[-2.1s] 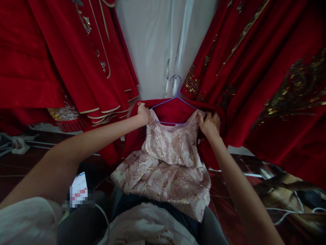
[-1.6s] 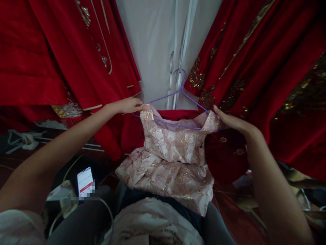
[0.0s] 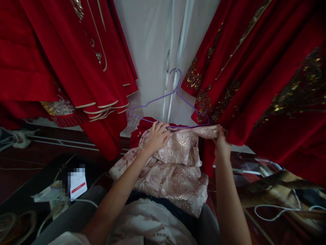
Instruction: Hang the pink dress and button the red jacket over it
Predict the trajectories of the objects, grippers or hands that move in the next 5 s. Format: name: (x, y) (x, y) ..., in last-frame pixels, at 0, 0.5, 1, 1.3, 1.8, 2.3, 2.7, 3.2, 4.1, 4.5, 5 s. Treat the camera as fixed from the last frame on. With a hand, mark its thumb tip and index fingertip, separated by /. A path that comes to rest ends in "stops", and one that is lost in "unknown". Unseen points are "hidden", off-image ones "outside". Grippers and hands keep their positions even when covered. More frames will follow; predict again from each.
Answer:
pink brocade dress: (167, 166) (166, 166) (166, 164) (164, 165) (161, 163) (162, 163) (160, 163) (161, 162) (162, 161) stops
red jacket with ornate buttons: (143, 128) (143, 128) (143, 128) (143, 128) (143, 128) (143, 128) (143, 128) (143, 128) (131, 143) (131, 138) (152, 108)
left hand: (170, 135)/(171, 134) (169, 135)/(169, 135) (175, 136)/(173, 137) (166, 127)/(167, 129) (127, 114)/(127, 114) (126, 115)/(125, 115) (145, 105)/(143, 106) (127, 110)/(128, 112) (139, 130)/(140, 129) (139, 123)/(138, 124) (150, 92)/(149, 97)
right hand: (220, 127)/(219, 130) (221, 128)/(221, 127) (206, 106)/(204, 107) (197, 110)/(197, 109) stops

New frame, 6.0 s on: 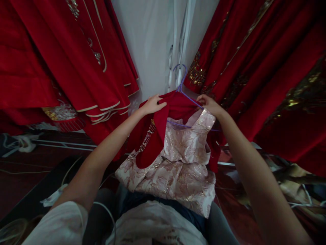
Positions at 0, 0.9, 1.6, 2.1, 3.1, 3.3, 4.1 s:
red jacket with ornate buttons: (168, 113) (174, 116) (175, 134) (175, 136) (176, 136) (176, 137) (182, 132)
left hand: (166, 103)/(163, 107) (169, 108)/(165, 111) (171, 126)/(173, 122) (173, 127)/(168, 122) (177, 128)/(176, 128) (177, 129)/(177, 129) (173, 127)/(178, 128)
right hand: (196, 107)/(198, 101) (205, 126)/(203, 118) (177, 128)/(182, 119) (176, 131)/(182, 122) (181, 127)/(180, 120) (180, 128)/(180, 119) (188, 137)/(189, 124)

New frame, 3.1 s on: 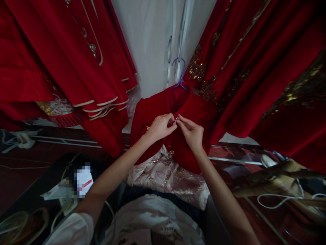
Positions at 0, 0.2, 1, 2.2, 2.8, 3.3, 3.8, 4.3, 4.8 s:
red jacket with ornate buttons: (174, 132) (174, 133) (180, 128) (174, 127) (173, 125) (173, 125) (172, 124) (172, 127) (173, 128)
left hand: (176, 124)/(175, 124) (175, 124)/(175, 125) (171, 123)/(176, 124) (162, 133)/(153, 125) (149, 124)/(152, 123) (153, 125)/(153, 123) (147, 129)/(150, 126) (147, 155)/(153, 149) (152, 151)/(154, 150)
right hand: (179, 123)/(178, 115) (178, 123)/(178, 115) (186, 132)/(188, 120) (163, 140)/(167, 134) (155, 123)/(159, 118) (156, 124)/(159, 119) (166, 132)/(164, 130) (167, 149)/(167, 144) (162, 153)/(162, 148)

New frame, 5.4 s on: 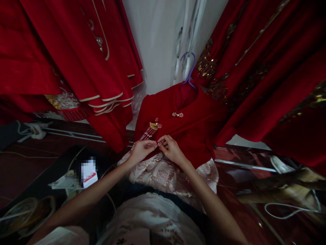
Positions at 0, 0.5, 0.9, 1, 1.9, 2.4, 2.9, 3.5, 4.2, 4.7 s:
pink brocade dress: (168, 176) (168, 176) (168, 176) (168, 176) (168, 176) (168, 176) (168, 176) (168, 176) (168, 176) (169, 162)
red jacket with ornate buttons: (177, 127) (177, 126) (177, 126) (176, 126) (179, 127) (180, 127) (182, 127) (183, 127) (182, 129) (186, 105)
left hand: (157, 147)/(157, 144) (156, 147)/(156, 141) (154, 142)/(154, 140) (158, 148)/(158, 144) (158, 127)/(159, 122) (161, 126)/(161, 124) (167, 124)/(167, 121) (180, 114)/(180, 114) (180, 116)/(181, 114) (169, 106)/(166, 106)
right hand: (160, 144)/(159, 143) (162, 145)/(160, 143) (177, 137)/(175, 136) (180, 137)/(178, 136) (193, 133)/(190, 132) (194, 133)/(191, 132) (196, 133)/(192, 132) (196, 134)/(192, 133) (188, 128)/(188, 122) (197, 101)/(203, 106)

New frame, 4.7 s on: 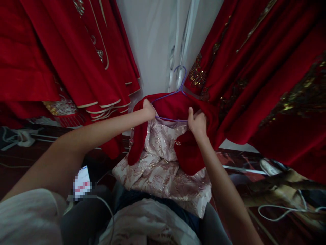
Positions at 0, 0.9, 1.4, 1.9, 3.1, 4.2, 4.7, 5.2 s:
red jacket with ornate buttons: (178, 112) (147, 128) stops
left hand: (164, 112)/(162, 112) (152, 108)/(152, 111) (140, 119)/(140, 120) (174, 130)/(173, 129) (170, 136)/(170, 134) (174, 138)/(174, 136) (175, 136)/(174, 135) (128, 116)/(130, 119)
right hand: (189, 108)/(195, 112) (213, 112)/(212, 112) (220, 128)/(222, 131) (208, 127)/(207, 127) unknown

